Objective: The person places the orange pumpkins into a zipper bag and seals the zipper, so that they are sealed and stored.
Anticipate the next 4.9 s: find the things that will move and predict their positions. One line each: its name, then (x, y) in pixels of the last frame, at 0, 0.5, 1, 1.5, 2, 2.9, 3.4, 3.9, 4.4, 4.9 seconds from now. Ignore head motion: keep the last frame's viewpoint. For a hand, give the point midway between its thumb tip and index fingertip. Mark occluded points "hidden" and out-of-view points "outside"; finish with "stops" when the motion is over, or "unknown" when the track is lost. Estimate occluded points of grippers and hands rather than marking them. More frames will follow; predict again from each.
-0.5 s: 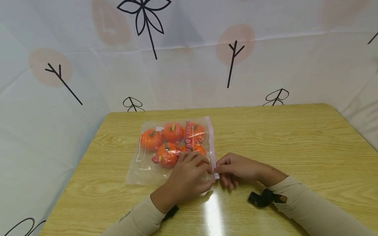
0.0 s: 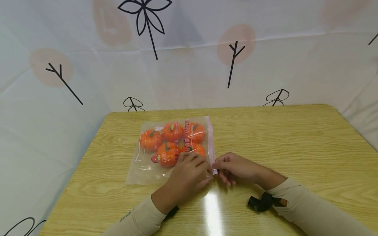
clear zipper bag of orange pumpkins: (174, 149) (174, 149) (174, 149) (174, 149) (173, 148) (176, 151) (179, 153) (183, 152) (185, 152) (186, 154)
left hand: (217, 176) (217, 175) (217, 175) (217, 175) (217, 176) (220, 181) (223, 185) (224, 190) (225, 193) (224, 196)
right hand: (220, 173) (220, 174) (219, 174) (218, 174) (219, 172) (222, 166) (225, 161) (228, 154) (229, 149) (231, 146)

